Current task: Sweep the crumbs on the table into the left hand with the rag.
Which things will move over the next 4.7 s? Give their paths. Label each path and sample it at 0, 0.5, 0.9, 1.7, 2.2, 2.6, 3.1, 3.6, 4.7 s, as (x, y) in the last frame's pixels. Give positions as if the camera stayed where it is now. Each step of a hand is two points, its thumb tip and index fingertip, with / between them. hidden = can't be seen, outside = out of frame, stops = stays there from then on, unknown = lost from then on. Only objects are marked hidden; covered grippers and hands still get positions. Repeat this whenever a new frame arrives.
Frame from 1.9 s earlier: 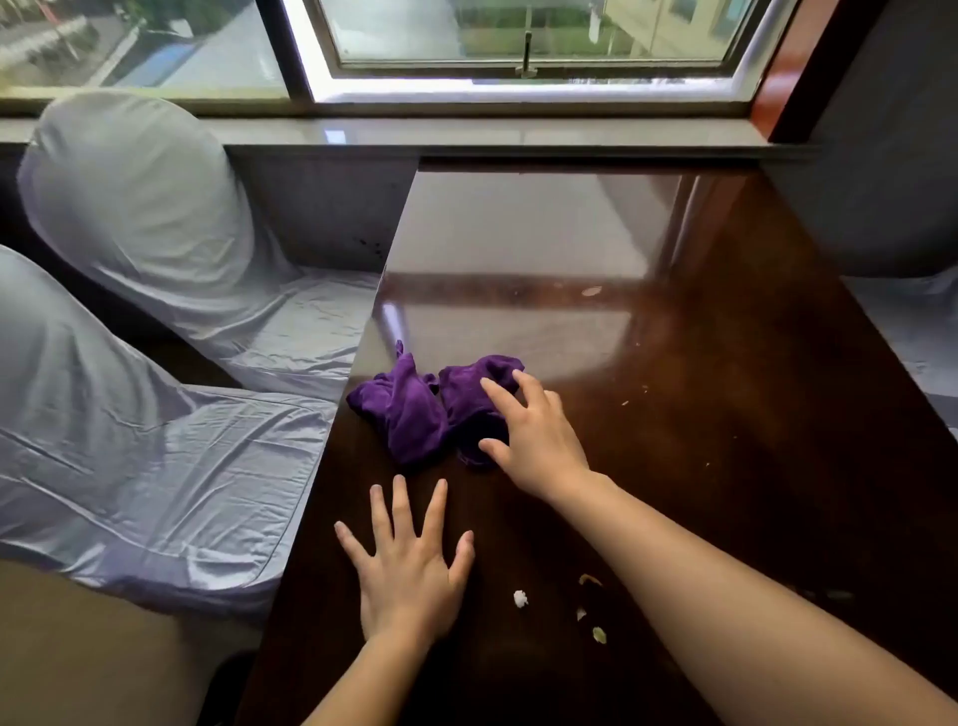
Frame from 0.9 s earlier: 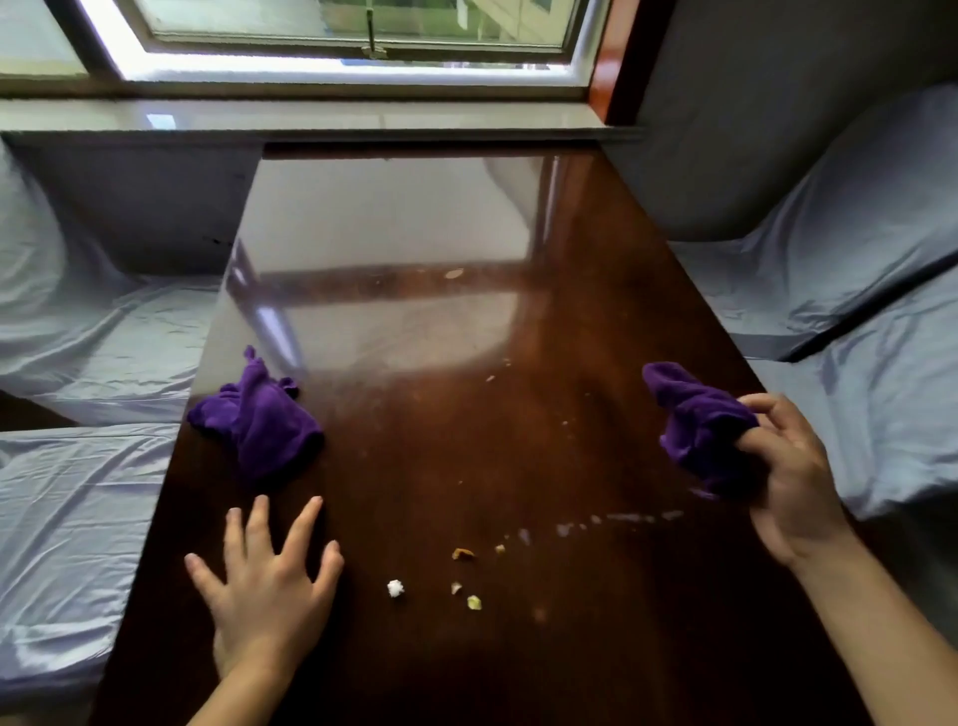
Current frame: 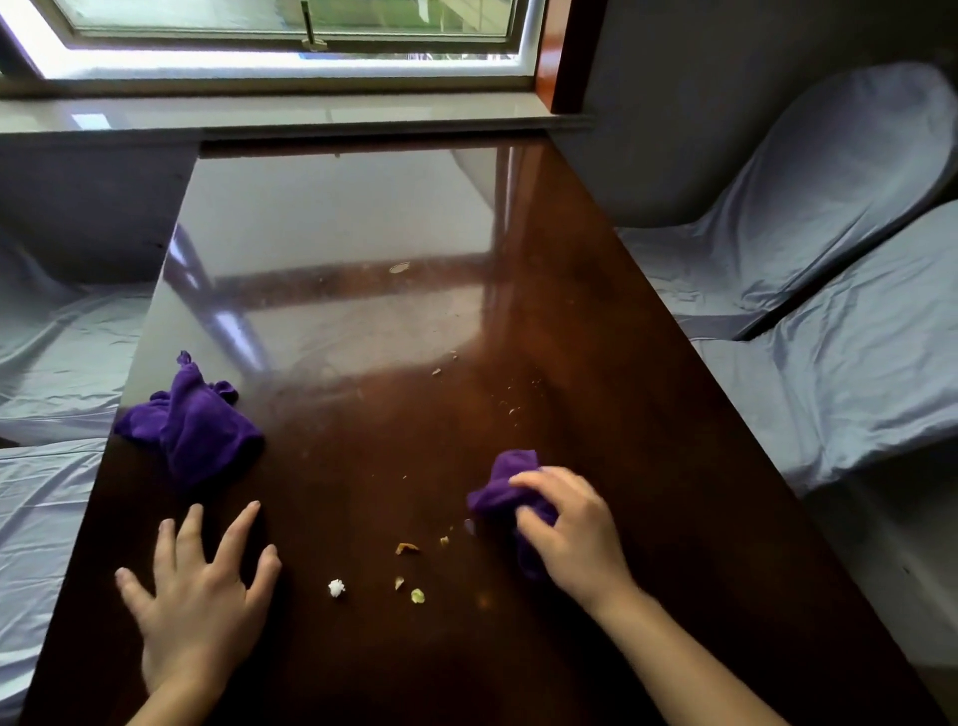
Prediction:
dark purple rag: (513, 497) (617, 481) (477, 488) (447, 484) (325, 573) (353, 516) (490, 551) (317, 667) (467, 640)
food crumbs: (395, 576) (395, 576) (395, 576) (395, 576) (333, 623) (369, 627) (369, 627) (287, 710) outside
left hand: (272, 550)/(250, 506) (270, 551)/(249, 507) (271, 551)/(249, 508) (182, 596)/(181, 561) (179, 657)/(179, 616) (154, 669)/(174, 631) (141, 682)/(167, 632) (125, 692)/(158, 640) (112, 705)/(152, 649)
right hand: (534, 502)/(524, 474) (606, 517)/(622, 474) (476, 482)/(479, 454) (446, 471)/(450, 444) (328, 546)/(326, 506) (350, 523)/(339, 492) (487, 542)/(482, 506) (336, 642)/(345, 589) (483, 598)/(460, 585)

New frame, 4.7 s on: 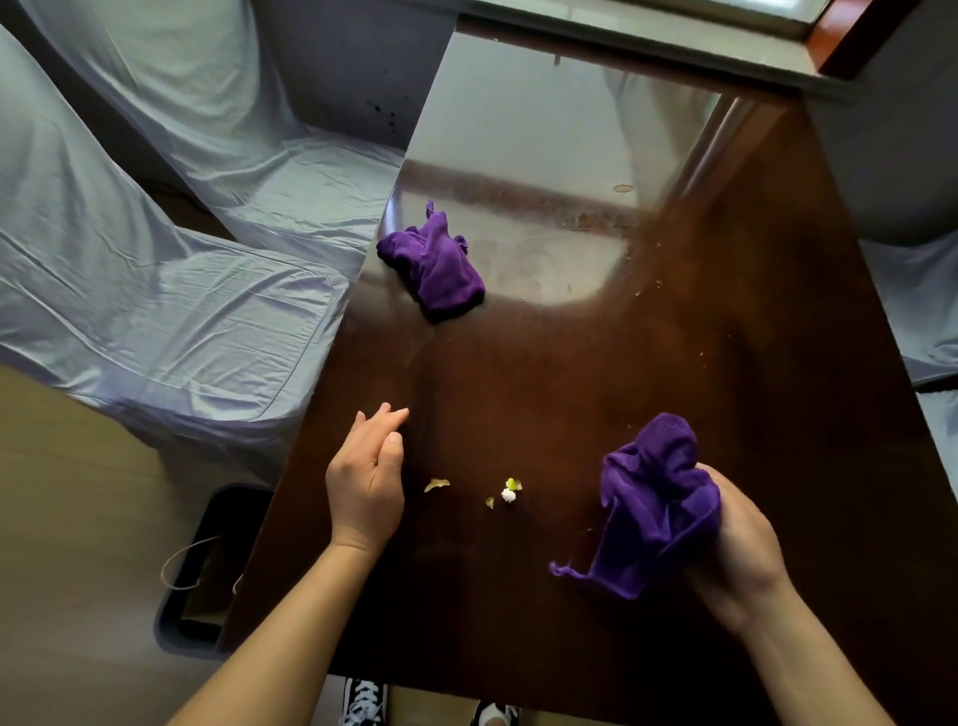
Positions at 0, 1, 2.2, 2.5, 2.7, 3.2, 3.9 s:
dark purple rag: (653, 506) (552, 480) (444, 490) (444, 473) (345, 479) (440, 500) (434, 503)
food crumbs: (491, 491) (491, 491) (491, 491) (491, 491) (281, 487) (338, 490) (338, 490)
left hand: (385, 434)/(404, 412) (373, 430)/(396, 407) (259, 426)/(290, 412) (252, 434)/(291, 420) (253, 435)/(293, 422) (236, 452)/(273, 428) (248, 455)/(276, 435)
right hand: (679, 480)/(654, 464) (560, 477)/(571, 447) (461, 466)/(463, 438) (447, 459)/(450, 433) (366, 457)/(353, 431) (457, 488)/(452, 463) (445, 486)/(441, 462)

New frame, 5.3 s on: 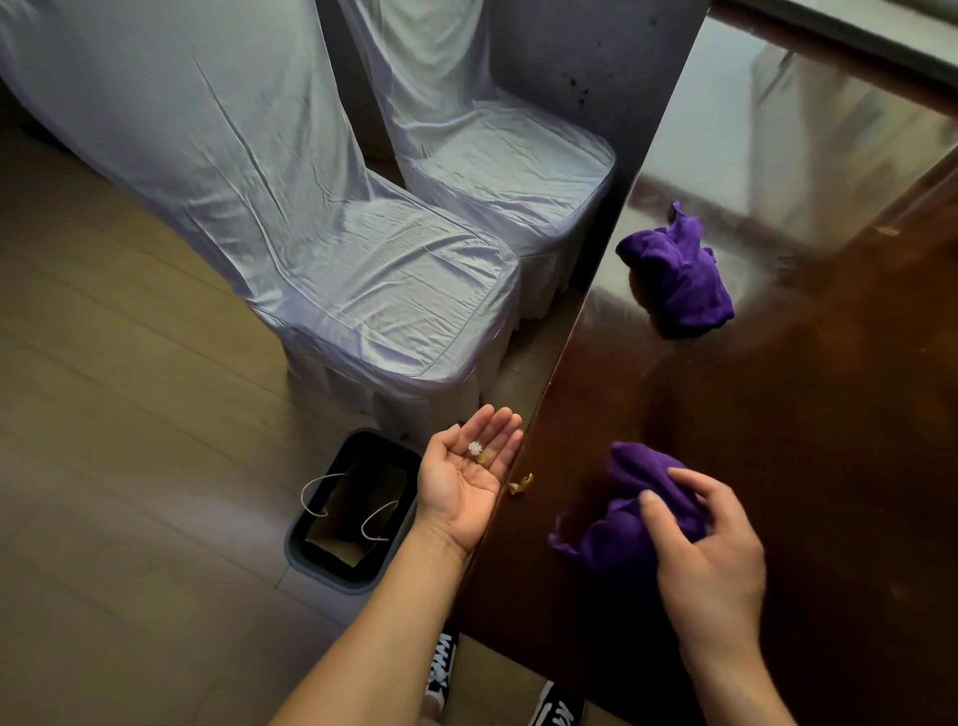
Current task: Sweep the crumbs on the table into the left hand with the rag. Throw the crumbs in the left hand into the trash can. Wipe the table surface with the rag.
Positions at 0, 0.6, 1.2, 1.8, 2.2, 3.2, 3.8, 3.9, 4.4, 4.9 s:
dark purple rag: (636, 512) (505, 474) (582, 495) (494, 489) (491, 488) (506, 493) (596, 505) (633, 520) (775, 453) (785, 322)
food crumbs: (484, 458) (473, 467) (470, 466) (365, 485) (300, 469) hidden hidden hidden hidden hidden
left hand: (471, 426)/(503, 412) (467, 427)/(501, 413) (470, 425)/(502, 411) (358, 439)/(389, 438) (289, 432)/(331, 437) (326, 441)/(326, 428) (360, 382)/(398, 384) (407, 374)/(440, 377) (664, 353)/(664, 329) (682, 358)/(653, 310)
right hand: (645, 499)/(667, 474) (516, 464)/(536, 438) (584, 476)/(596, 453) (493, 465)/(498, 437) (484, 464)/(488, 433) (507, 465)/(513, 433) (641, 484)/(615, 468) (678, 495)/(643, 480) (832, 426)/(833, 411) (807, 316)/(826, 287)

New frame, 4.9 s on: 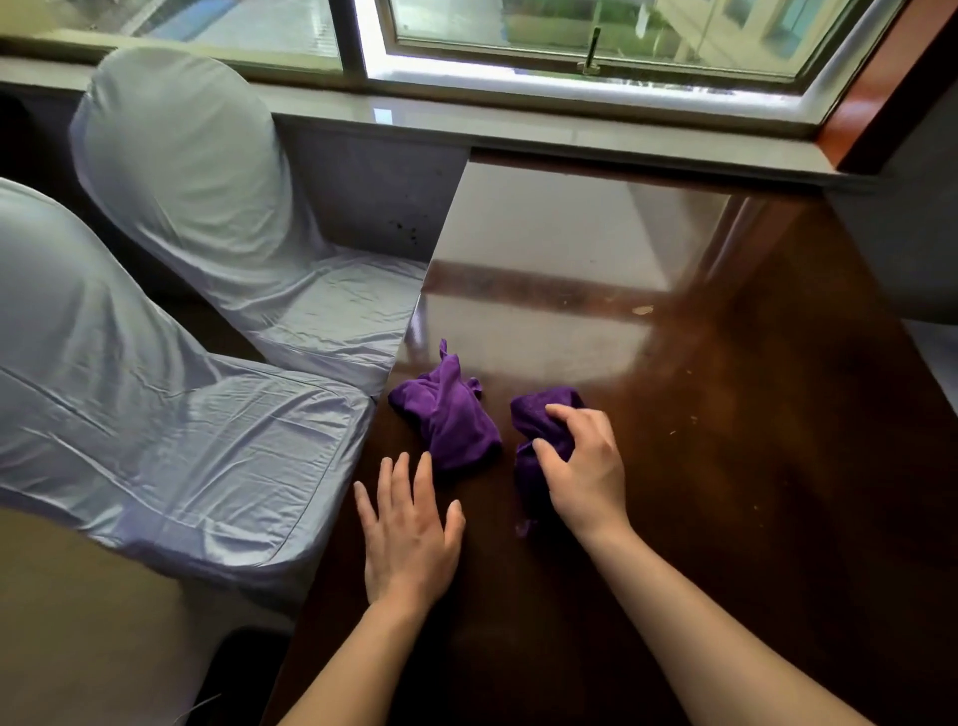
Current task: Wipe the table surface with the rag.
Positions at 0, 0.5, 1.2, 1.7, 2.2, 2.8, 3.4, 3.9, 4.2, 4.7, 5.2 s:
dark purple rag: (539, 442) (533, 408) stops
bright purple rag: (446, 413) (446, 413) (677, 534) (710, 592) (805, 531) (853, 473) (837, 504) (711, 580) (800, 469) (713, 510) (695, 513)
left hand: (453, 506)/(421, 461) (436, 504)/(419, 466) (442, 513)/(433, 475) (624, 542)/(612, 496) (615, 538)/(604, 488) stops
right hand: (539, 440)/(550, 406) (426, 434)/(432, 382) (688, 567)/(685, 541) (733, 638)/(725, 592) (778, 556)/(803, 524) (839, 484)/(839, 467) (850, 524)/(846, 501) (722, 623)/(701, 584) (783, 481)/(783, 460) (742, 538)/(733, 508) (712, 555)/(694, 520)

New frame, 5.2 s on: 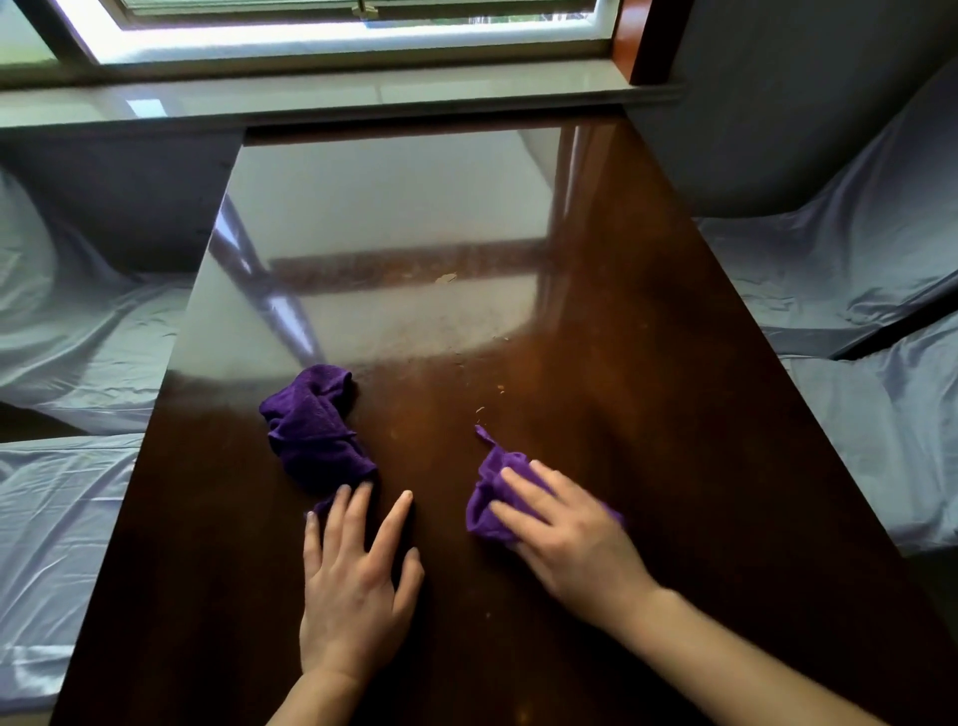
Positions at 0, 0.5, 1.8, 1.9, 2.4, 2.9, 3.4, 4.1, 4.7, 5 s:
bright purple rag: (506, 494) (547, 319) (447, 527) (465, 473) (457, 466) (458, 336) (379, 388) (539, 298) (419, 316) (348, 349)
left hand: (410, 554)/(402, 497) (411, 551)/(395, 493) (371, 550)/(376, 536) (375, 549)/(377, 532) (378, 547)/(378, 527) (395, 545)/(359, 493) (395, 549)/(368, 501) stops
right hand: (518, 538)/(502, 504) (520, 327)/(522, 318) (456, 561)/(438, 547) (483, 477)/(467, 462) (476, 414)/(479, 370) (437, 349)/(441, 326) (376, 430)/(373, 414) (520, 319)/(528, 308) (396, 333)/(401, 327) (355, 381)/(345, 374)

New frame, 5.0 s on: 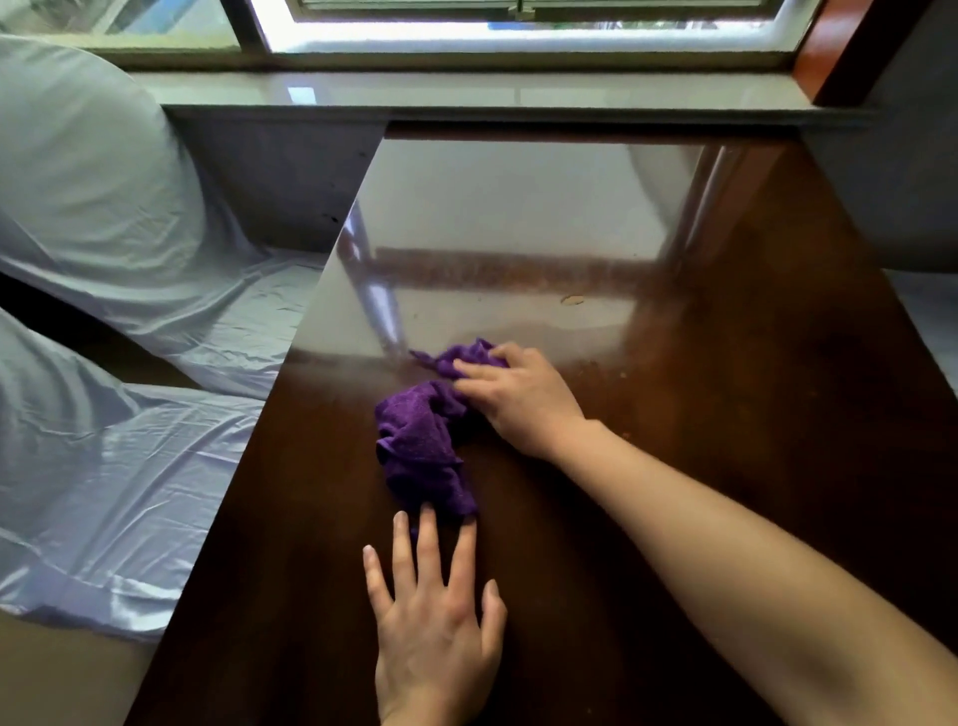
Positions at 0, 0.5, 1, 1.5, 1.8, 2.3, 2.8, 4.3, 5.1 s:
bright purple rag: (469, 362) (725, 385) (900, 524) outside outside outside (426, 608) (320, 675) (604, 630)
left hand: (490, 598)/(467, 530) (496, 592)/(468, 529) (493, 590)/(476, 527) (492, 587)/(479, 527) (433, 652)/(438, 574) outside/(324, 679) (253, 633)/(255, 558) (256, 544)/(268, 507) (353, 698)/(352, 611)
right hand: (472, 398)/(460, 388) (683, 411)/(689, 399) (860, 543)/(867, 514) outside outside outside (404, 686)/(404, 636) outside/(298, 700) (569, 682)/(591, 632)

